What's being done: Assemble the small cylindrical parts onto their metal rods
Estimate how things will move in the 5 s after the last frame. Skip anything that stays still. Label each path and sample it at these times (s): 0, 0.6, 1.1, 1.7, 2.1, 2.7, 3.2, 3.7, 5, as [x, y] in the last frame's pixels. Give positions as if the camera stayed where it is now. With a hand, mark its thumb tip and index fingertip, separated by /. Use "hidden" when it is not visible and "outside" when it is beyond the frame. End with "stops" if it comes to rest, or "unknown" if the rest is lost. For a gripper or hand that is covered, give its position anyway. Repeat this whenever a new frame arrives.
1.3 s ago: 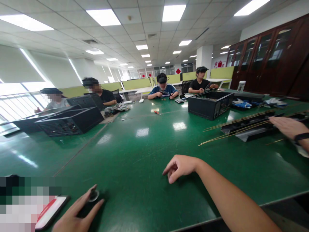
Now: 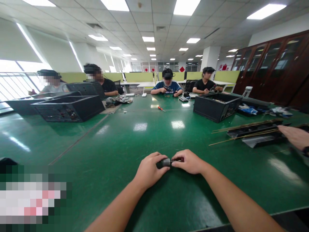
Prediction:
small black coil spring: [176, 160] [177, 160] [177, 160] [177, 159] [178, 160] [179, 159] [179, 158] [181, 157] [184, 155]
right hand: [173, 166]/[171, 165] [172, 164]/[171, 165] [173, 165]/[171, 164] [173, 164]/[171, 163] [173, 164]/[171, 163] [174, 163]/[172, 162] [175, 162]/[173, 162] [176, 161]/[174, 161] [179, 159]/[177, 159]

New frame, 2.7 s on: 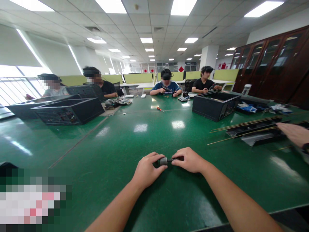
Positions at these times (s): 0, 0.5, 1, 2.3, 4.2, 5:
metal cylinder with rod: [163, 162] [162, 161] [162, 160] [161, 159] [98, 197] [98, 197]
small black coil spring: [177, 159] [178, 159] [180, 157] [183, 155] [169, 171] hidden
left hand: [165, 166]/[166, 159] [165, 166]/[166, 159] [164, 165]/[166, 158] [164, 164]/[164, 157] [165, 187]/[167, 170] unknown
right hand: [172, 163]/[171, 163] [173, 163]/[171, 162] [174, 161]/[173, 161] [177, 159]/[176, 159] [172, 173]/[167, 175] [174, 182]/[163, 176]

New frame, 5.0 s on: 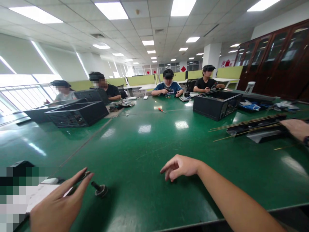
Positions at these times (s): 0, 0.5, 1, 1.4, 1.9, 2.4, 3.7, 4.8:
metal cylinder with rod: [100, 190] [100, 190] [142, 172] [164, 163] stops
right hand: [170, 180]/[160, 174] [171, 180]/[161, 173] [170, 180]/[161, 172] [170, 169]/[167, 154] [168, 167]/[167, 163] [168, 166]/[167, 164] [171, 165]/[169, 163] [171, 166]/[170, 163]

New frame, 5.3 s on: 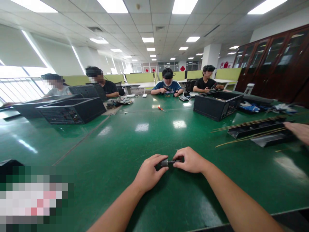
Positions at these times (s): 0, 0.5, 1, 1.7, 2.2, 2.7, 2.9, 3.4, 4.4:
metal cylinder with rod: [164, 163] [163, 162] [163, 162] [162, 161] [162, 161] [162, 162] [161, 161] [149, 151] [97, 184]
small black coil spring: [178, 160] [179, 159] [180, 158] [181, 157] [182, 157] [183, 157] [183, 157] [181, 158] [179, 158]
left hand: [166, 168]/[170, 159] [165, 167]/[169, 158] [166, 167]/[169, 158] [165, 166]/[168, 157] [165, 166]/[168, 157] [164, 166]/[168, 158] [164, 166]/[167, 157] [154, 152]/[153, 150] [118, 188]/[113, 171]

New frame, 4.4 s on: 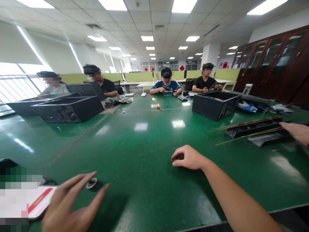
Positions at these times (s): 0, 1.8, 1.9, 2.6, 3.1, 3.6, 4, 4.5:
metal cylinder with rod: [93, 184] [90, 185] [98, 183] [159, 161] stops
small black coil spring: [177, 158] [83, 180] [94, 178] [174, 153] [171, 160] stops
left hand: [114, 188]/[109, 171] [98, 188]/[95, 183] [107, 187]/[105, 180] [161, 166]/[164, 159] [163, 168]/[165, 158] stops
right hand: [173, 167]/[171, 163] [177, 185]/[165, 177] [175, 181]/[163, 170] [170, 155]/[167, 152] [168, 165]/[166, 162] [169, 167]/[167, 163] stops

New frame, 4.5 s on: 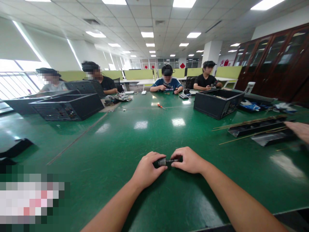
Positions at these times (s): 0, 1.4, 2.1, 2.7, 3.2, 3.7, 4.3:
metal cylinder with rod: [162, 162] [161, 161] [161, 161] [160, 161] [160, 160] [160, 159] [158, 153]
small black coil spring: [173, 160] [175, 159] [177, 159] [179, 157] [180, 157] stops
left hand: [165, 168]/[167, 159] [164, 167]/[167, 158] [164, 166]/[165, 157] [163, 166]/[165, 157] [163, 165]/[165, 156] [162, 165]/[165, 156] [161, 157]/[161, 152]
right hand: [172, 165]/[171, 162] [174, 165]/[172, 162] [175, 164]/[173, 161] [176, 163]/[174, 160] [176, 163]/[174, 160] [178, 162]/[176, 160] [179, 161]/[177, 158]

